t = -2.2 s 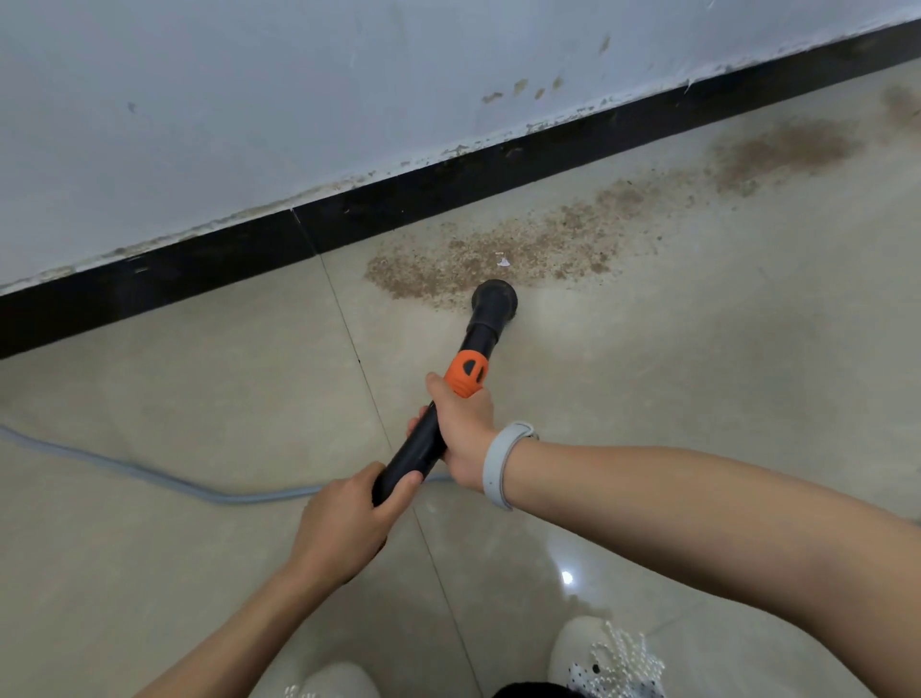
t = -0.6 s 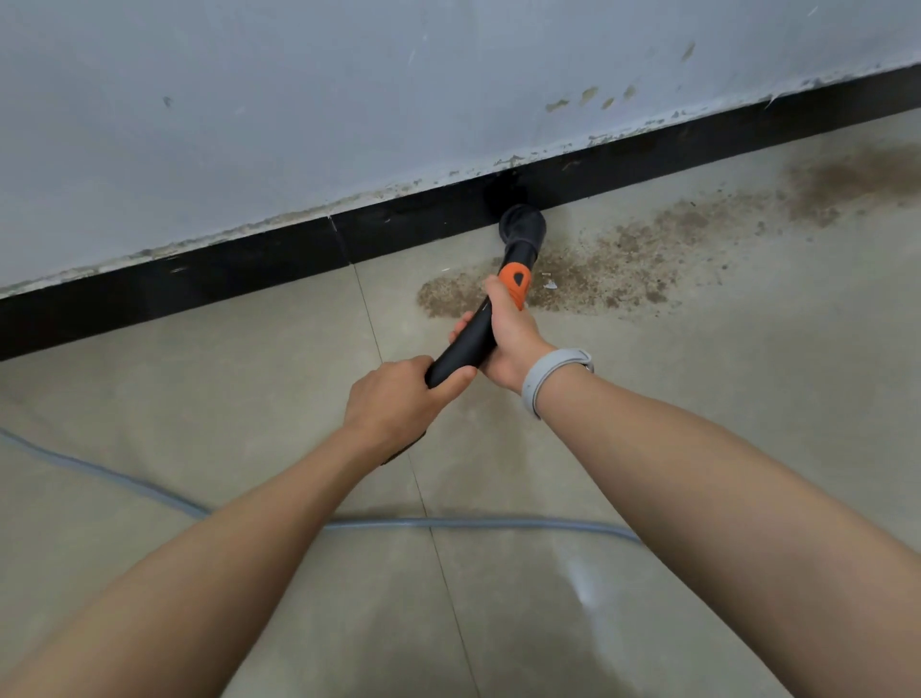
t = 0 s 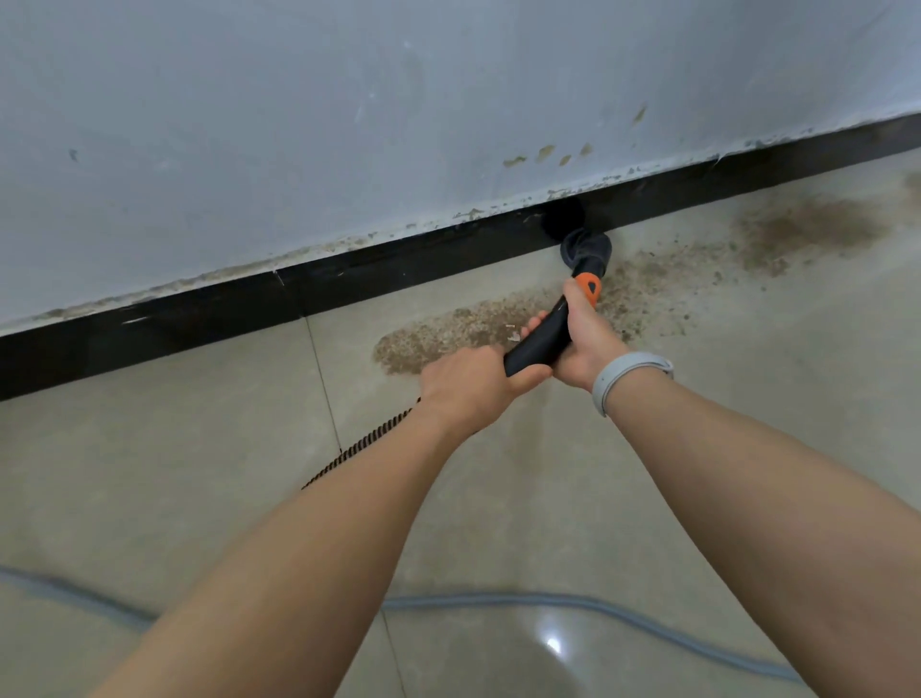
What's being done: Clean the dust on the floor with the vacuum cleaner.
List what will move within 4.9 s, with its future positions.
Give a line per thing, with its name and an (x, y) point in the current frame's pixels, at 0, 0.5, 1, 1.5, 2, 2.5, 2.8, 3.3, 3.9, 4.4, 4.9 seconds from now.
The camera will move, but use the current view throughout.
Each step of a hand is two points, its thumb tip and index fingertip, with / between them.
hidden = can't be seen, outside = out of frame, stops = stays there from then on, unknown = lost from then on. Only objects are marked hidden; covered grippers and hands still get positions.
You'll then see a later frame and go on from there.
black and orange vacuum wand with hose: (548, 334) (393, 428) (296, 527) (319, 590) (375, 547) (475, 497) (533, 480) (579, 487) (432, 514) (282, 558) (289, 489)
left hand: (542, 364)/(494, 380) (388, 459)/(349, 496) (292, 569)/(270, 624) (324, 631)/(296, 687) (382, 590)/(351, 631) (487, 540)/(440, 574) (543, 523)/(489, 547) (585, 526)/(528, 536) (426, 557)/(380, 577) (266, 607)/(231, 660) (280, 522)/(265, 591)
right hand: (552, 280)/(536, 312) (388, 361)/(393, 383) (285, 449)/(306, 460) (324, 487)/(349, 497) (365, 458)/(387, 475) (470, 420)/(472, 441) (528, 406)/(523, 436) (587, 411)/(573, 448) (453, 442)/(457, 467) (294, 471)/(322, 490) (278, 423)/(322, 429)

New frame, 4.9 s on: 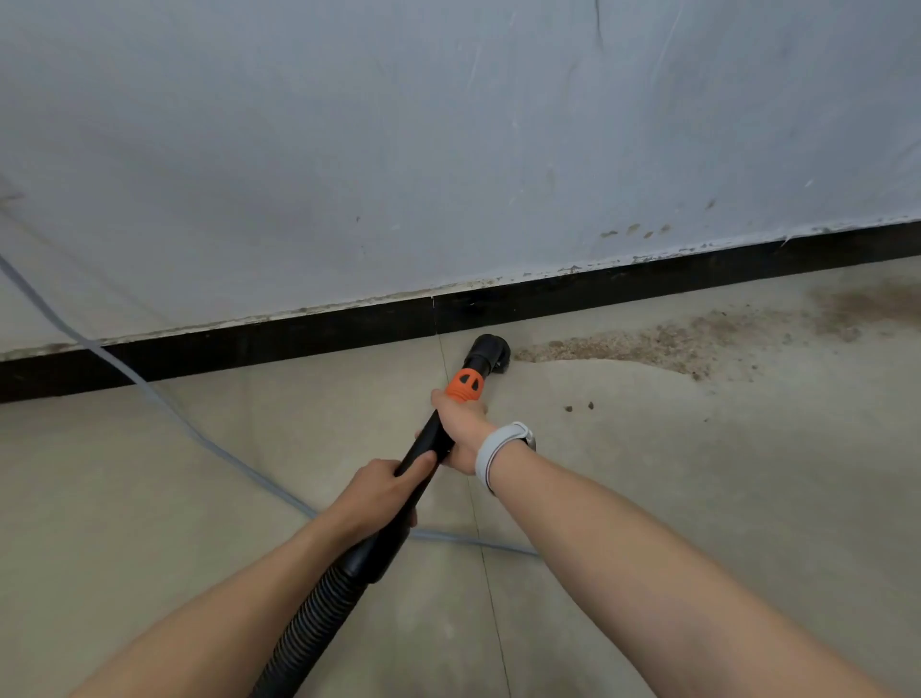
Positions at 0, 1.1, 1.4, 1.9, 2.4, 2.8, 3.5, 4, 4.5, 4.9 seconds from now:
black and orange vacuum wand with hose: (433, 438) (499, 434) (496, 440) (547, 434) (582, 434) (493, 442) (518, 479) (454, 518) (522, 503) (563, 478)
left hand: (432, 451)/(415, 497) (488, 459)/(476, 492) (491, 460)/(482, 491) (536, 448)/(527, 488) (571, 454)/(559, 468) (481, 478)/(476, 484) (502, 503)/(495, 524) (449, 533)/(431, 591) (492, 533)/(462, 579) (541, 494)/(509, 537)
right hand: (430, 393)/(451, 408) (497, 386)/(494, 407) (505, 389)/(499, 411) (560, 382)/(548, 407) (598, 379)/(587, 401) (499, 387)/(495, 409) (538, 417)/(530, 443) (470, 463)/(461, 490) (554, 421)/(554, 444) (606, 409)/(594, 422)

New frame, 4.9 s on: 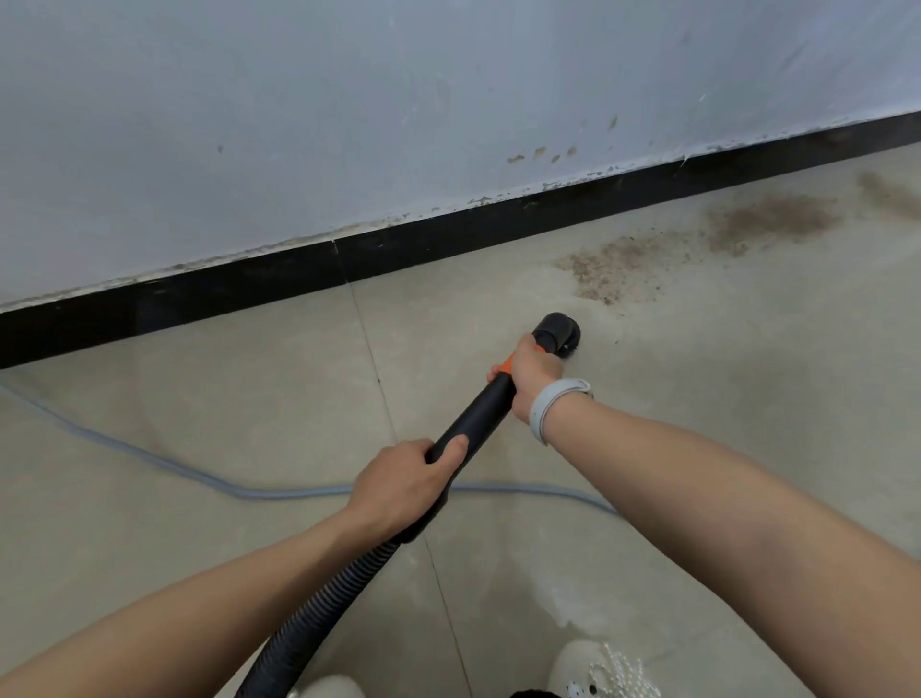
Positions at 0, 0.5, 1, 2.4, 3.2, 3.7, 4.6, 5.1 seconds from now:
black and orange vacuum wand with hose: (482, 413) (571, 391) (461, 382) (509, 290) (575, 313) (577, 301) (663, 263) (572, 310)
left hand: (459, 432)/(433, 477) (553, 408)/(513, 437) (434, 396)/(397, 433) (512, 295)/(505, 354) (586, 313)/(576, 372) (589, 302)/(581, 354) (677, 261)/(651, 311) (581, 310)/(564, 364)
right hand: (521, 342)/(509, 355) (616, 334)/(602, 351) (487, 333)/(482, 350) (502, 251)/(499, 277) (566, 271)/(568, 294) (571, 255)/(561, 280) (663, 223)/(655, 249) (568, 263)/(557, 288)

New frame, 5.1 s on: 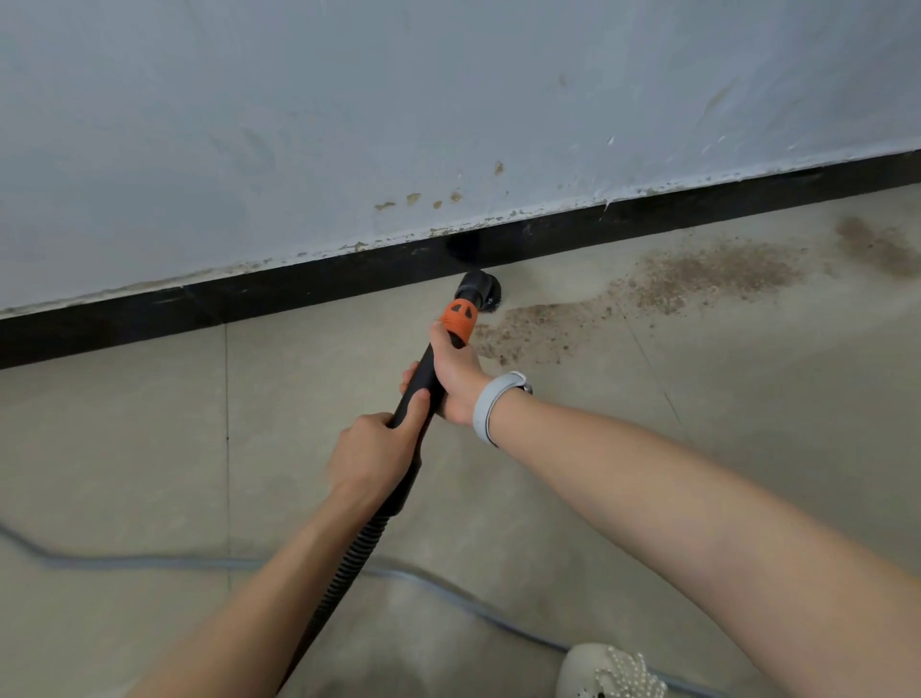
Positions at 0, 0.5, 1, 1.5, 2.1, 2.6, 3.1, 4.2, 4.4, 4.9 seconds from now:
black and orange vacuum wand with hose: (424, 383) (398, 442) (433, 414) (486, 386) (554, 347) (438, 405) (377, 462) (413, 481) (382, 485) (453, 479)
left hand: (421, 389)/(404, 446) (392, 451)/(381, 511) (428, 422)/(417, 481) (482, 394)/(464, 449) (554, 353)/(529, 405) (427, 416)/(406, 468) (361, 485)/(347, 544) (398, 503)/(370, 563) (367, 503)/(342, 565) (436, 497)/(399, 544)
right hand: (426, 328)/(426, 351) (401, 381)/(407, 401) (439, 357)/(443, 376) (494, 334)/(490, 355) (562, 302)/(554, 331) (442, 352)/(440, 373) (390, 394)/(386, 428) (434, 416)/(422, 447) (404, 415)/(391, 448) (484, 418)/(465, 449)

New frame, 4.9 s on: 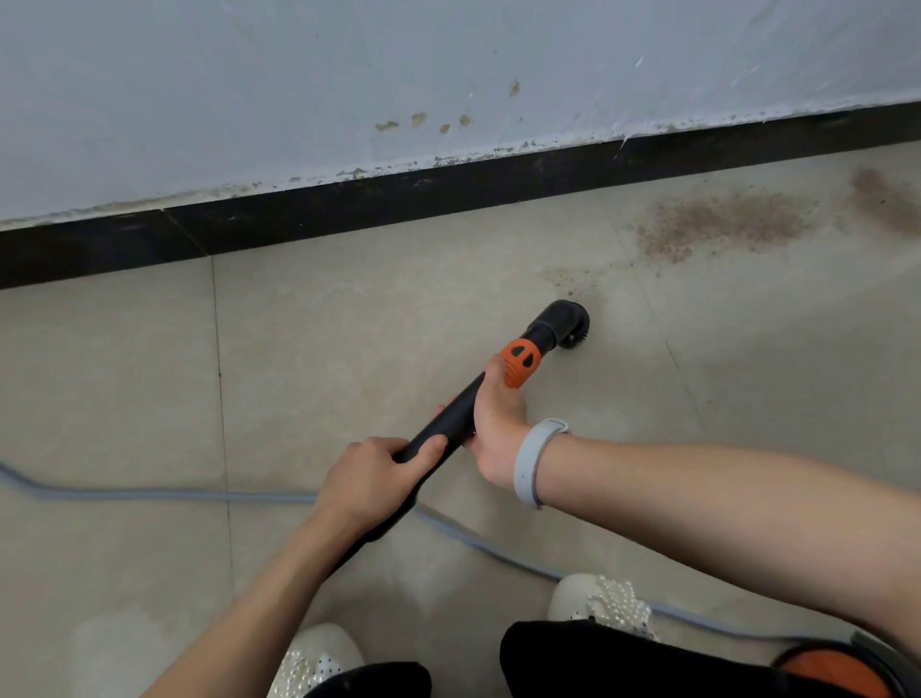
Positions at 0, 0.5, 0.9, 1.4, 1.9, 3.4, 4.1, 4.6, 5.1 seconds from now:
black and orange vacuum wand with hose: (455, 420) (454, 341) (465, 390) (495, 345) (527, 299) (593, 439) (452, 425) (556, 497) (573, 404)
left hand: (438, 436)/(399, 481) (440, 351)/(422, 402) (452, 404)/(422, 453) (489, 356)/(454, 403) (523, 306)/(486, 351) (578, 444)/(518, 460) (414, 438)/(370, 468) (544, 508)/(490, 515) (568, 415)/(515, 429)
right hand: (487, 361)/(467, 391) (474, 282)/(464, 314) (491, 332)/(473, 366) (524, 293)/(504, 322) (557, 250)/(537, 276) (638, 404)/(609, 417) (529, 361)/(509, 374) (638, 458)/(610, 470) (652, 357)/(626, 376)

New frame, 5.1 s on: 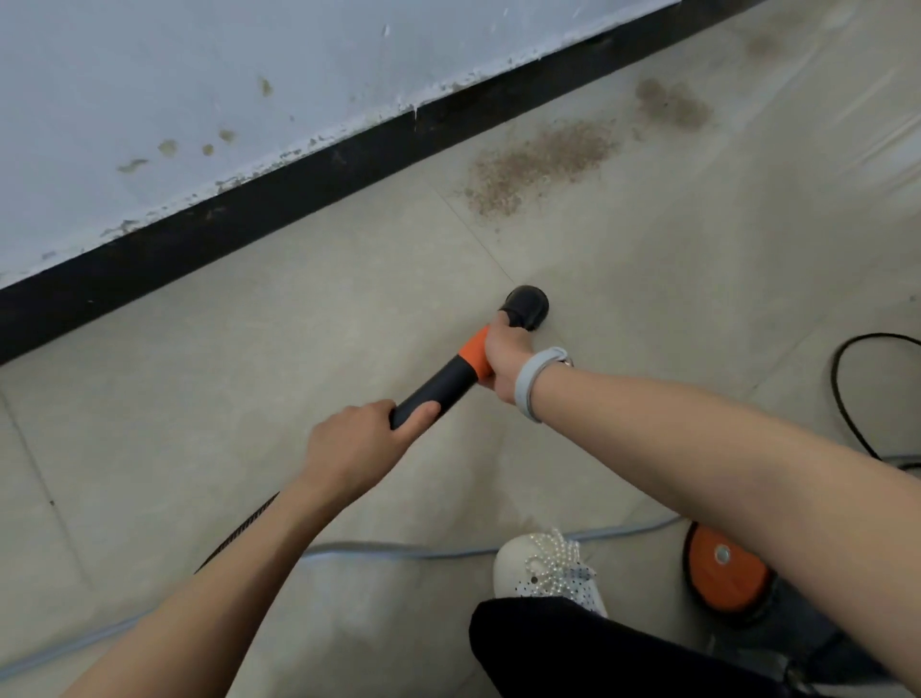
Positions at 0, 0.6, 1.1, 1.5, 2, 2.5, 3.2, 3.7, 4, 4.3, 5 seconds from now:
black and orange vacuum wand with hose: (445, 387) (338, 520) hidden hidden hidden hidden outside (589, 225) (547, 264) (514, 225) (574, 203)
left hand: (432, 405)/(395, 433) (305, 559)/(255, 607) unknown
right hand: (503, 316)/(491, 339) (396, 404)/(395, 441) unknown

